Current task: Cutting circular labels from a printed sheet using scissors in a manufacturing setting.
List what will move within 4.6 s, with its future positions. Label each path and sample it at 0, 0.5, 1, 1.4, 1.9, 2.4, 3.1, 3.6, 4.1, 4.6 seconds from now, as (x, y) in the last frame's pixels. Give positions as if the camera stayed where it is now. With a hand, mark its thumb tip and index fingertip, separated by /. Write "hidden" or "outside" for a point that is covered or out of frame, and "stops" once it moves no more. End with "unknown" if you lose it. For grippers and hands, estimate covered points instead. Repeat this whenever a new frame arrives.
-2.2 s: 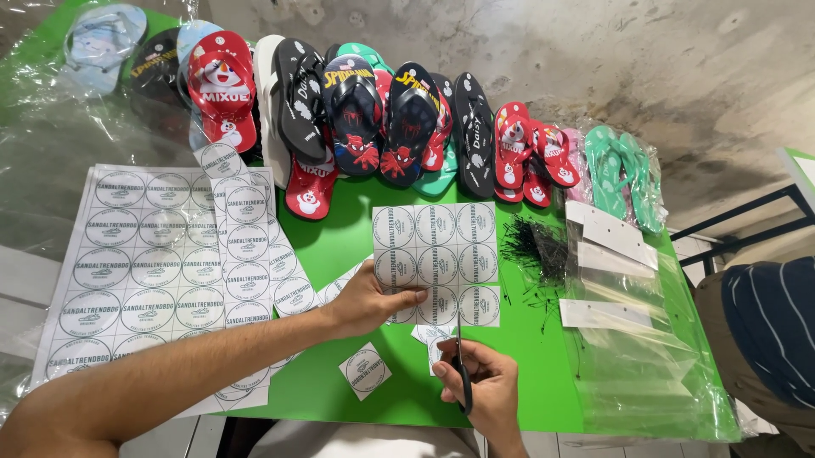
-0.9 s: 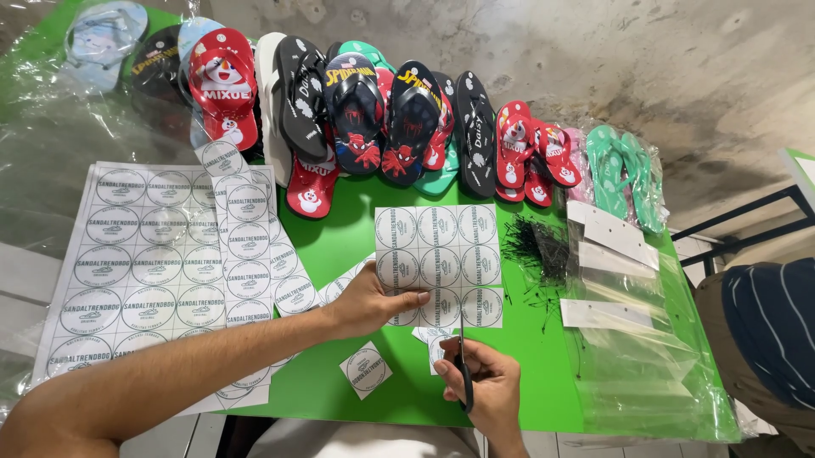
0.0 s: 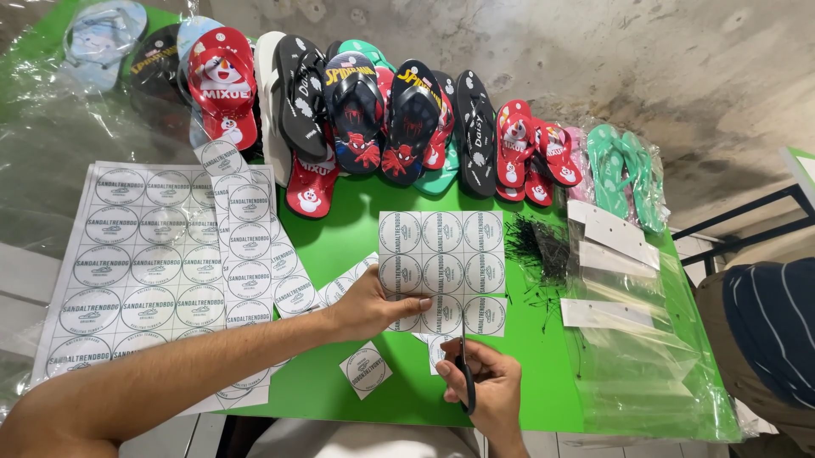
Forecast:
small printed label sheet: (442, 270) (443, 272) (443, 275) (443, 276) (443, 278) (444, 282) (444, 284) (444, 281) (447, 286) (442, 306)
left hand: (430, 305)/(440, 289) (431, 308)/(441, 293) (432, 309)/(442, 293) (432, 309)/(440, 297) (434, 311)/(440, 306) (436, 316)/(439, 316) (435, 317)/(440, 314) (435, 315)/(442, 312) (433, 323)/(447, 304) (430, 315)/(433, 300)
right hand: (440, 365)/(443, 350) (441, 365)/(443, 351) (442, 363)/(444, 351) (441, 364)/(445, 349) (442, 364)/(444, 348) (441, 363)/(444, 352) (441, 363)/(444, 350) (439, 363)/(444, 350) (452, 360)/(461, 350) (448, 362)/(455, 354)

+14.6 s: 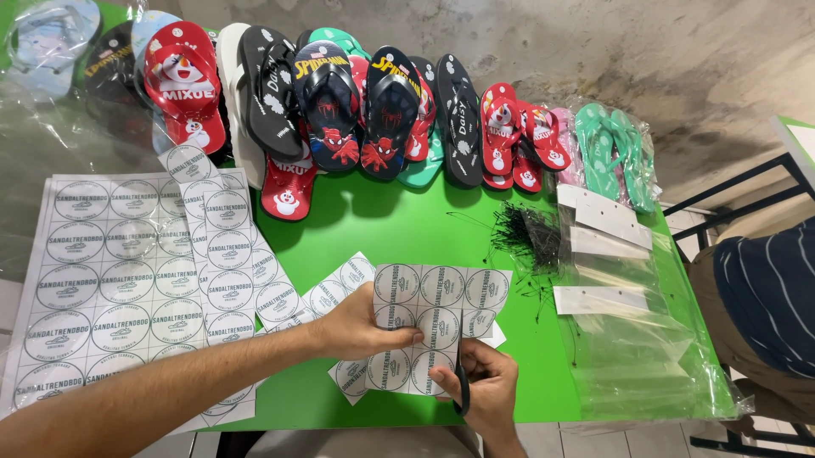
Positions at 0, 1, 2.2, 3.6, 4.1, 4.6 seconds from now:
small printed label sheet: (437, 324) (436, 324) (429, 327) (413, 286) (403, 288) (404, 284)
black-handled scissors: (460, 366) (459, 366) (532, 350) (495, 352) (482, 344) (481, 344)
left hand: (423, 336)/(430, 320) (425, 336)/(432, 320) (394, 333)/(407, 309) (417, 334)/(408, 365) (422, 325)/(419, 319) (426, 336)/(420, 351)
right hand: (431, 373)/(449, 374) (432, 373)/(453, 379) (512, 342)/(520, 344) (468, 341)/(494, 339) (452, 342)/(476, 333) (452, 340)/(475, 331)

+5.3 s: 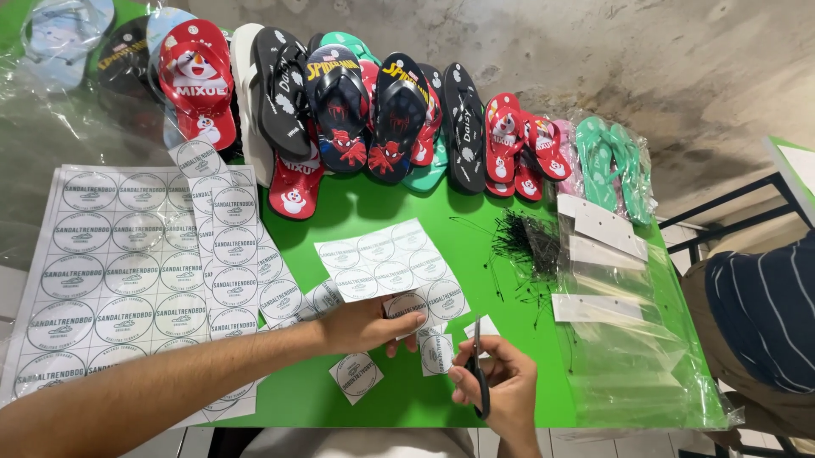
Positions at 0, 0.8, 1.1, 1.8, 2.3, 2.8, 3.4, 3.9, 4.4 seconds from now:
black-handled scissors: (476, 364) (449, 374) stops
right hand: (449, 369)/(460, 351) (423, 389)/(431, 380) stops

